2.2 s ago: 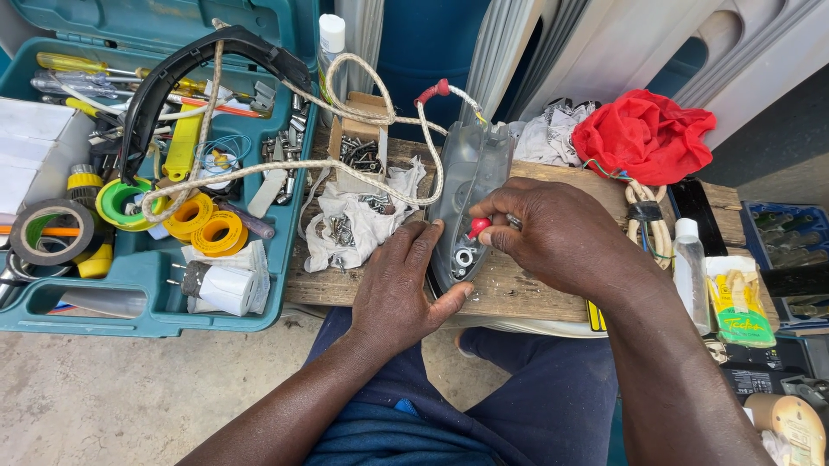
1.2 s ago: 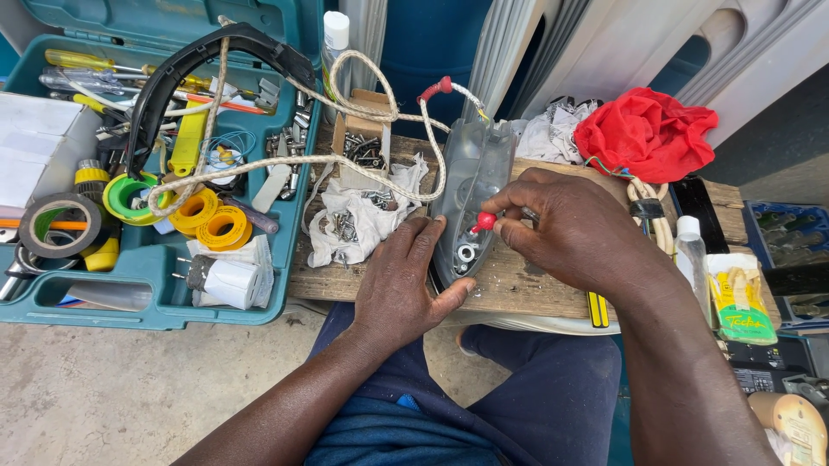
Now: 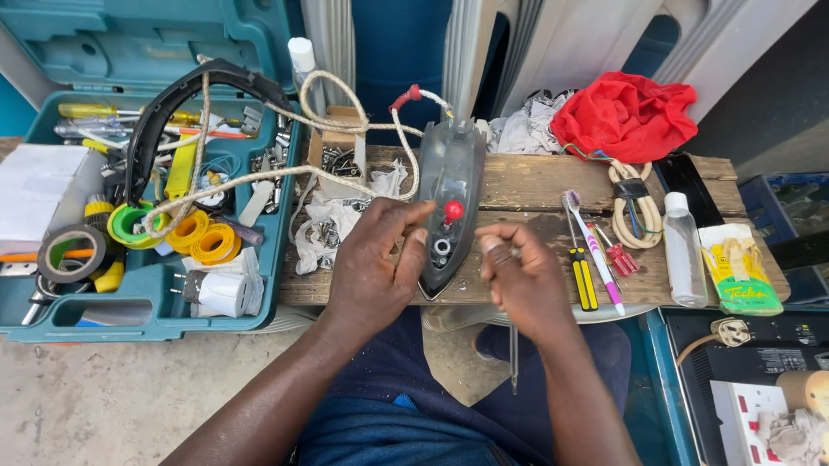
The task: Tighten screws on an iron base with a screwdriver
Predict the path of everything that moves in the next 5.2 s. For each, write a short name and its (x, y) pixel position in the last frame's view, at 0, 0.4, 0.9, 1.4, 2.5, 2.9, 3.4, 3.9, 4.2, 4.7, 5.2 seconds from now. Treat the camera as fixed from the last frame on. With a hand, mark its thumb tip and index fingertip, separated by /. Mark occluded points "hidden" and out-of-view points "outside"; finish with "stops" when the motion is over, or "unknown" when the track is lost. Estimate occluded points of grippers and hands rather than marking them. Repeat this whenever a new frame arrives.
red-capped steam button pin: (452, 212) (453, 218) (445, 216) (436, 215) (433, 220) (436, 220) (439, 218) (439, 220) (442, 218) (440, 222) (446, 216)
clear-handled screwdriver: (514, 330) (508, 331) (518, 309) (533, 300) (482, 216) (485, 217) (482, 226) (484, 228) (486, 222) (491, 222) (495, 216)
left hand: (420, 234)/(433, 205) (452, 227)/(452, 199) (437, 237)/(441, 213) (432, 241)/(437, 215) (441, 228)/(433, 228) (440, 229)/(434, 231) (444, 230)/(434, 228) (445, 233)/(435, 228) (447, 246)/(432, 224) (403, 272)/(407, 243) (399, 269)/(403, 243)
right hand: (492, 242)/(480, 234) (468, 239)/(467, 224) (457, 209)/(462, 199) (444, 209)/(443, 201) (445, 206)/(437, 200) (455, 212)/(438, 203) (439, 226)/(443, 206) (444, 228)/(439, 203) (440, 230)/(448, 208) (453, 230)/(445, 206) (455, 224)/(455, 204)

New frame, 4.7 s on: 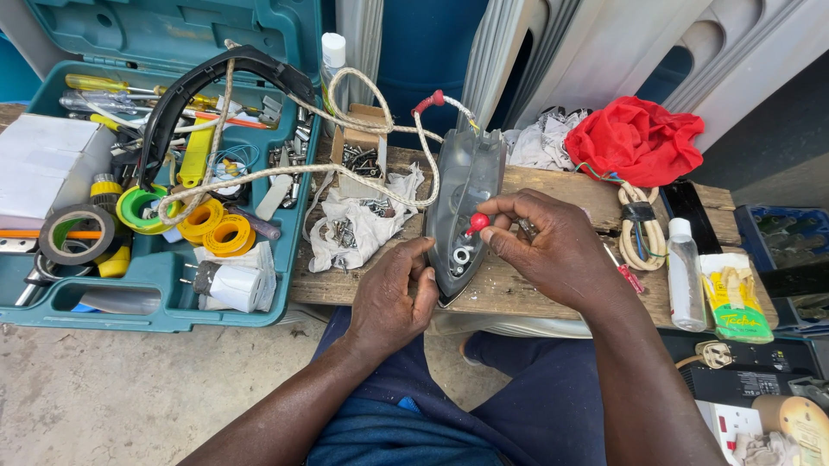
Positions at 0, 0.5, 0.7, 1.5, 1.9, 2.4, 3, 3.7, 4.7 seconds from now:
right hand: (486, 232)/(479, 208) (487, 226)/(487, 207) (485, 232)/(486, 212) (476, 233)/(480, 215) (476, 232)/(478, 215) (474, 233)/(478, 220) (473, 232)/(481, 220) (477, 232)/(485, 219) (493, 240)/(497, 211)

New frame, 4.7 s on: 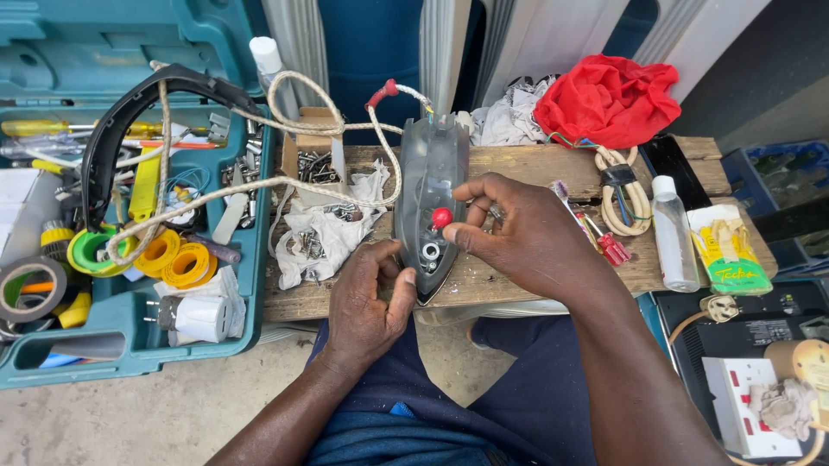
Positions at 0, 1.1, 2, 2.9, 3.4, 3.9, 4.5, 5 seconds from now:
red-capped steam button pin: (440, 219) (471, 216) stops
clear-handled screwdriver: (494, 215) (572, 313) (556, 326) (534, 323) stops
left hand: (409, 273)/(399, 243) (472, 281)/(436, 222) (476, 285)/(435, 226) (468, 283)/(430, 223) stops
right hand: (455, 233)/(458, 202) (531, 226)/(507, 228) (513, 238)/(491, 240) (499, 242)/(483, 237) stops

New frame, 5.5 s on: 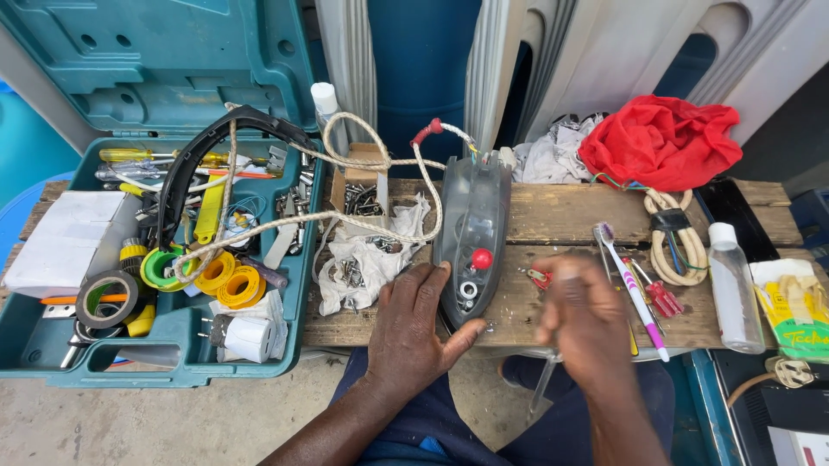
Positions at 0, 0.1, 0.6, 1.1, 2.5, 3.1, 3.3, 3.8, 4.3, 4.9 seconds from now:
clear-handled screwdriver: (551, 362) (565, 333) (506, 285) (502, 282) (478, 311) (491, 304) (492, 305) (490, 282) (498, 284) (502, 282)
right hand: (566, 265)/(537, 268) (614, 248)/(581, 247) (657, 216)/(576, 257) (625, 205)/(564, 256) (568, 259)/(534, 309) (595, 254)/(557, 306) (589, 247)/(558, 299) (559, 201)/(529, 226) (619, 195)/(556, 243) (605, 190)/(562, 244)

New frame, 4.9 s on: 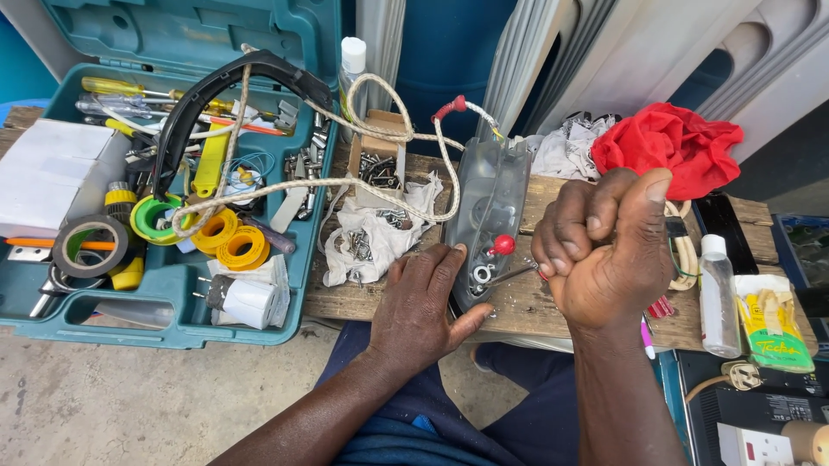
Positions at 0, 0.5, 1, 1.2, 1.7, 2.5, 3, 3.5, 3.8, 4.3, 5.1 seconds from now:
clear-handled screwdriver: (531, 267) (526, 271) (533, 259) (527, 256) (505, 261) (510, 249) (503, 255) (511, 261) (518, 254) (527, 255) (535, 264)
left hand: (490, 311)/(462, 250) (488, 310)/(460, 248) (487, 309)/(460, 247) (485, 308)/(457, 246) (484, 306)/(458, 248) (479, 303)/(454, 245) (475, 303)/(451, 244) (474, 306)/(450, 244) (474, 306)/(450, 245) (467, 297)/(463, 273) (465, 294)/(459, 278)
right hand: (660, 182)/(598, 234) (614, 186)/(574, 244) (601, 182)/(563, 211) (606, 187)/(552, 217) (579, 184)/(552, 240) (537, 227)/(520, 216) (495, 240)/(530, 200) (513, 237)/(543, 208) (531, 235)/(536, 207) (536, 238)/(544, 198) (563, 254)/(567, 223)

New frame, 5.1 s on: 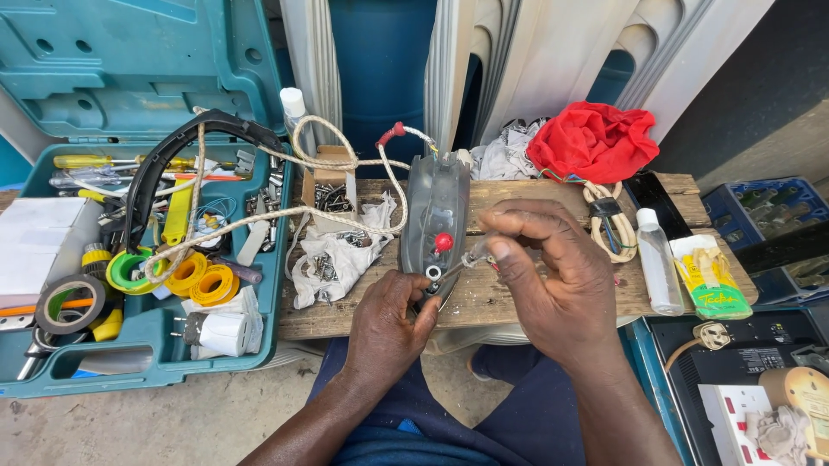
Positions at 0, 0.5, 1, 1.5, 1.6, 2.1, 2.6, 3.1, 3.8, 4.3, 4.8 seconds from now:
red-capped steam button pin: (442, 243) (442, 243) (442, 243) (442, 243) (442, 243) (442, 243) (446, 238) (449, 236) (479, 221) (536, 253) (532, 269)
clear-handled screwdriver: (471, 258) (480, 266) (485, 260) (487, 266) (493, 272) (559, 306) (479, 248) (482, 245) (569, 334) hidden hidden
left hand: (435, 302)/(426, 287) (437, 300)/(427, 291) (429, 296)/(432, 287) (431, 296)/(432, 285) (430, 295)/(432, 286) (432, 296)/(435, 287) (438, 297)/(440, 291) stops
right hand: (492, 245)/(493, 218) (525, 251)/(504, 224) (517, 247)/(516, 224) (512, 264)/(513, 235) (529, 273)/(512, 251) (576, 268)/(574, 255) (445, 248)/(450, 233) (450, 242)/(451, 231) (485, 222)/(486, 214) (538, 241)/(548, 254) (530, 251)/(545, 254)

